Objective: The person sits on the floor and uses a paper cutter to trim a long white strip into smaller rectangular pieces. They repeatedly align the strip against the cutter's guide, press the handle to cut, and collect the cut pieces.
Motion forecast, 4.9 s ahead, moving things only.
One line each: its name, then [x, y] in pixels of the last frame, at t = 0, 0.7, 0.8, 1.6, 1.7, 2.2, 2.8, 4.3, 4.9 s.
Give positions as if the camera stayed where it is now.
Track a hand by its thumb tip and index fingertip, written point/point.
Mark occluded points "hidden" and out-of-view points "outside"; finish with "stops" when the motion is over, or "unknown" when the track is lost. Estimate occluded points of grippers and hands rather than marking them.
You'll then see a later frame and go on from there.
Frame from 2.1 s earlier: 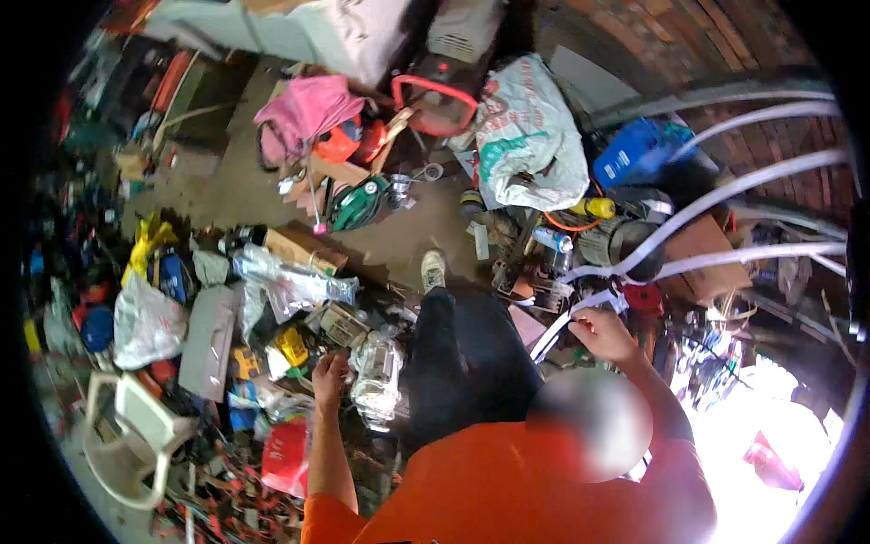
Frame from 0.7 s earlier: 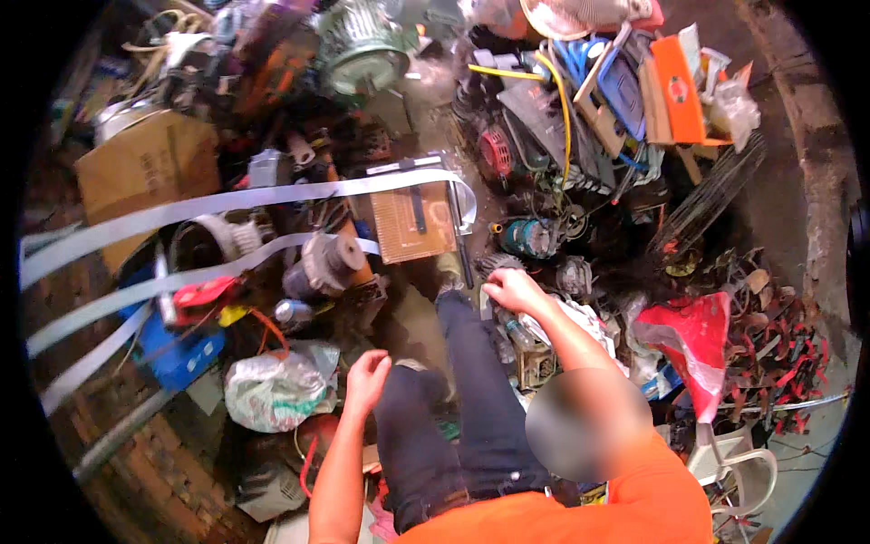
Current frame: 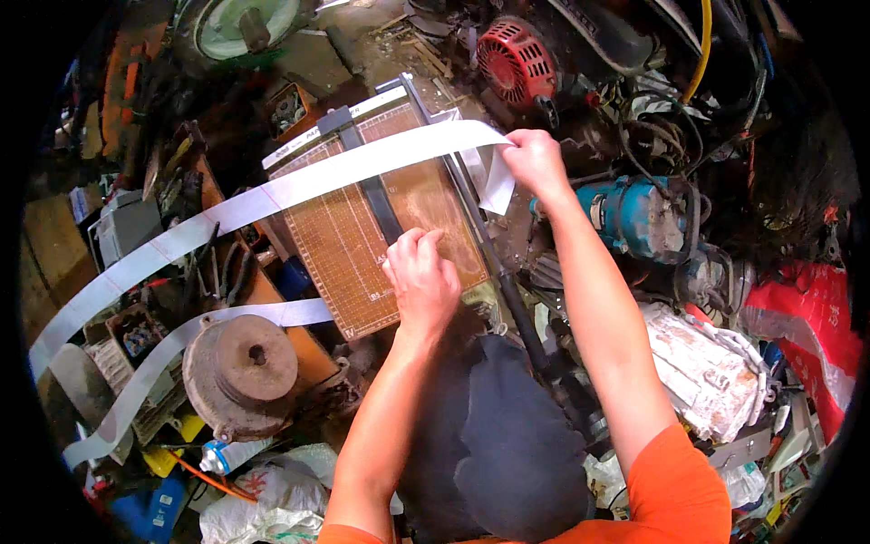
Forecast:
long white paper strip: [313, 178] [318, 185] [319, 187] [269, 151] [260, 153] [333, 66] [382, 64] [525, 154] [528, 155]
left hand: [436, 259]/[437, 232] [463, 246]/[448, 207] [462, 246]/[445, 208] [96, 178]/[110, 165] [64, 200]/[77, 182] [284, 10]/[290, 12] [383, 153]/[372, 141] [473, 242]/[446, 199] [451, 236]/[442, 200]
right hand: [498, 143]/[502, 142] [498, 189]/[490, 186] [497, 190]/[489, 186] [567, 183]/[561, 167] [563, 181]/[556, 170] [572, 179]/[549, 171] [522, 185]/[517, 187] [492, 181]/[494, 186] [485, 222]/[497, 196]

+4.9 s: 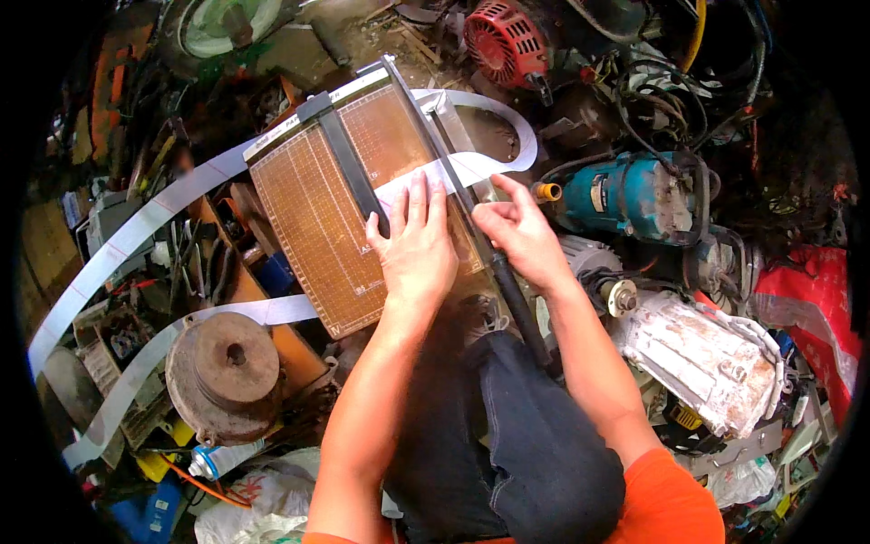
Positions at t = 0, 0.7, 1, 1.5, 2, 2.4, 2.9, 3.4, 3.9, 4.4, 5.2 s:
long white paper strip: [525, 139] [538, 154] [536, 178] [505, 131] [506, 132] [514, 154] [512, 147] [514, 147] [519, 145] [507, 181] [501, 140]
paper cutter blade arm with black handle: [478, 234] [477, 243] [485, 254] [483, 232] [480, 232] [481, 235] [484, 233] [482, 230] [479, 235] [484, 246] [477, 228]
small white paper piece: hidden [410, 185] [412, 185] [401, 257] [329, 253] stops
small white paper piece: hidden hidden hidden hidden hidden hidden hidden hidden hidden [425, 201] [344, 238]
left hand: [444, 223]/[433, 185] [443, 224]/[435, 188] [444, 225]/[434, 186] [393, 264]/[387, 248] [449, 242]/[442, 203] [466, 235]/[446, 188] [465, 233]/[439, 188] [459, 227]/[436, 188] [451, 224]/[436, 187] [464, 254]/[453, 211] [455, 238]/[443, 196]
right hand: [478, 205]/[492, 180] [498, 230]/[503, 193] [538, 280]/[521, 240] [487, 198]/[459, 179] [481, 181]/[473, 152] [471, 181]/[473, 161] [462, 182]/[462, 161] [469, 183]/[467, 160] [462, 213]/[472, 163] [534, 258]/[518, 218] [484, 186]/[464, 164]

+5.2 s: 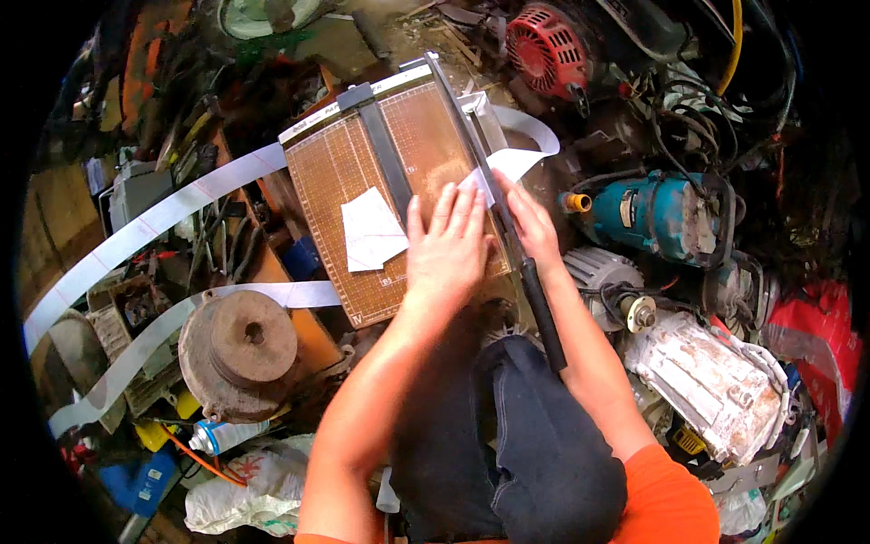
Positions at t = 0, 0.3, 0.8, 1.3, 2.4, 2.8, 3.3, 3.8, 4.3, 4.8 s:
long white paper strip: [537, 147] [522, 147] [517, 150] [518, 154] [589, 169] [536, 154] [511, 152] [544, 147] stops
small white paper piece: hidden hidden hidden hidden [470, 210] [374, 219] stops
right hand: [517, 190]/[499, 167] [510, 177]/[511, 156] [494, 182]/[496, 161] [496, 183]/[496, 162] [567, 243]/[547, 217] [523, 201]/[493, 185] [515, 177]/[507, 154] [499, 183]/[500, 162] [499, 180]/[498, 163] [493, 215]/[499, 164]

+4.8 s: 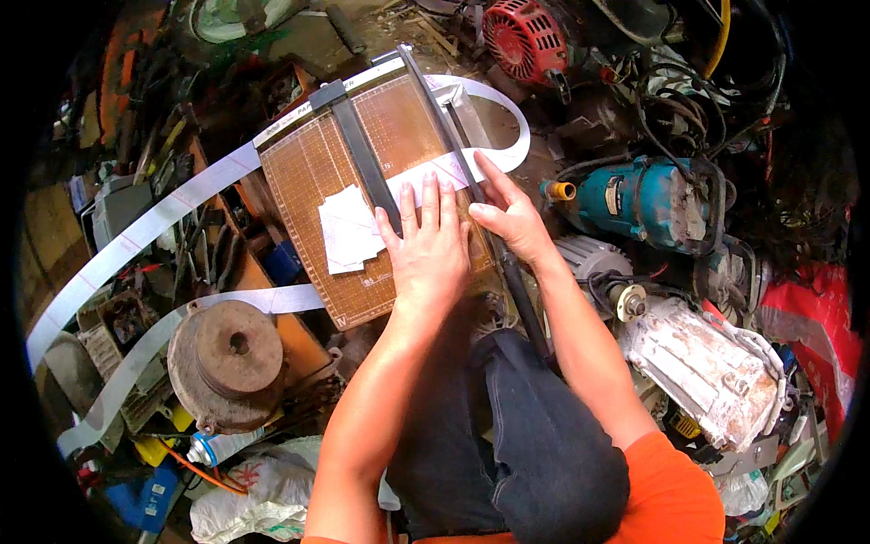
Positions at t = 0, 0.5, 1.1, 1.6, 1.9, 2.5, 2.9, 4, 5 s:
long white paper strip: [523, 136] [542, 184] [495, 134] [505, 131] [504, 130] [522, 142] [514, 134] [517, 139] [486, 159]
small white paper piece: hidden [430, 177] [407, 242] [324, 188] stops
left hand: [465, 226]/[446, 185] [465, 224]/[449, 183] [393, 243]/[380, 222] [313, 196]/[291, 184] [483, 242]/[471, 198] [480, 241]/[464, 193] [482, 235]/[449, 187] [476, 228]/[451, 181] [451, 227]/[449, 182]
right hand: [474, 208]/[479, 155] [527, 259]/[528, 221] [509, 206]/[507, 179] [513, 197]/[494, 180] [508, 199]/[486, 179] [484, 176]/[486, 157] [488, 170]/[489, 151] [487, 168]/[485, 151] [500, 274]/[505, 229]

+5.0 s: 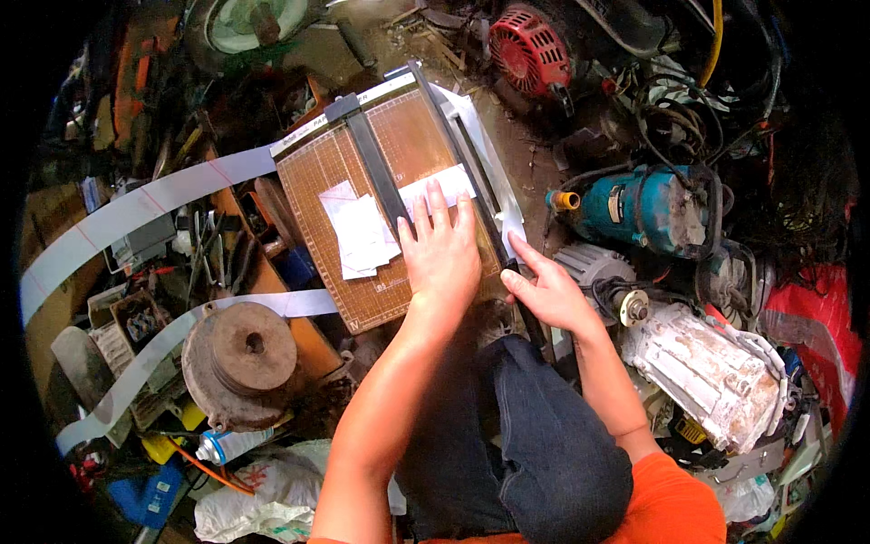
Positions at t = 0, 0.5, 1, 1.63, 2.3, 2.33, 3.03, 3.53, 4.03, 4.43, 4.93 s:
long white paper strip: [492, 170] [503, 146] [503, 132] [171, 114] [505, 107] [506, 108] [511, 110] [507, 108] [507, 109] [511, 115] [518, 121]
small white paper piece: [438, 188] [474, 266] [370, 234] stops
left hand: [459, 236]/[457, 193] [473, 283]/[482, 266] [199, 153]/[175, 131] [113, 156]/[106, 164] [476, 220]/[447, 200] [476, 216]/[449, 200] [461, 237]/[455, 203] [484, 241]/[462, 197] [484, 239]/[458, 194] [470, 233]/[455, 195] [464, 232]/[457, 191]
right hand: [506, 280]/[511, 237] [521, 200]/[516, 183] [520, 188]/[519, 173] [530, 190]/[529, 175] [506, 208]/[492, 192] [506, 209]/[491, 193] [498, 180]/[497, 161] [485, 178]/[484, 159] [487, 179]/[483, 159] [489, 198]/[483, 163] [495, 219]/[501, 181]

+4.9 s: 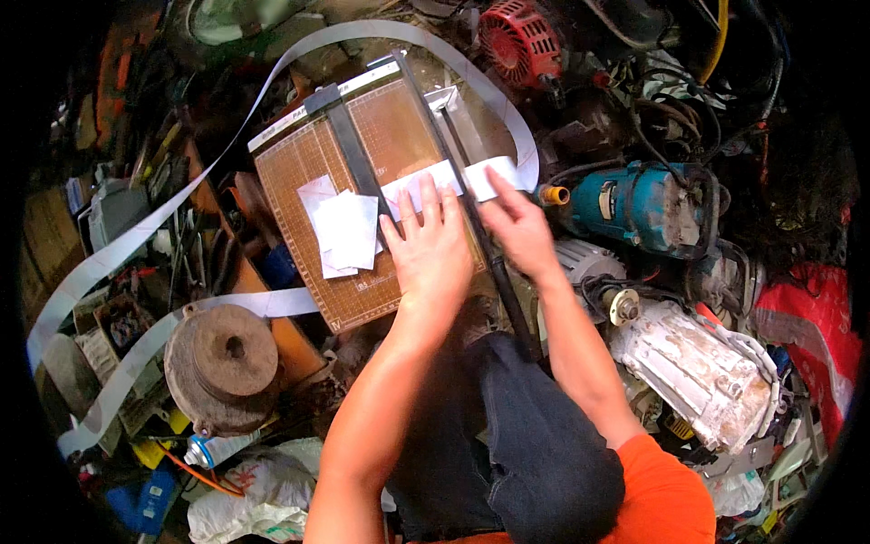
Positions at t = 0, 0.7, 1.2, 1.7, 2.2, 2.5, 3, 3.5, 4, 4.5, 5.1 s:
long white paper strip: [506, 112] [476, 113] [485, 121] [484, 111] [483, 112] [483, 108] [485, 117] [496, 122] [490, 149] [492, 149] [494, 122]
small white paper piece: [421, 186] [451, 257] [347, 230] [347, 230] [347, 230] [347, 230] [347, 230] [347, 230] [347, 230] hidden hidden
small white paper piece: hidden hidden hidden hidden hidden hidden hidden [421, 185] [453, 258] [347, 229] [347, 229]
left hand: [448, 227]/[442, 184] [426, 274]/[430, 258] [460, 234]/[453, 194] [472, 233]/[453, 189] unknown
right hand: [481, 213]/[487, 173] [500, 195]/[475, 174] [485, 189]/[461, 170] [467, 174]/[466, 153] [479, 178]/[479, 156] [477, 176]/[478, 154] [470, 195]/[472, 154] [505, 216]/[507, 184] [512, 203]/[493, 177] [484, 189]/[458, 170] [478, 172]/[476, 148]

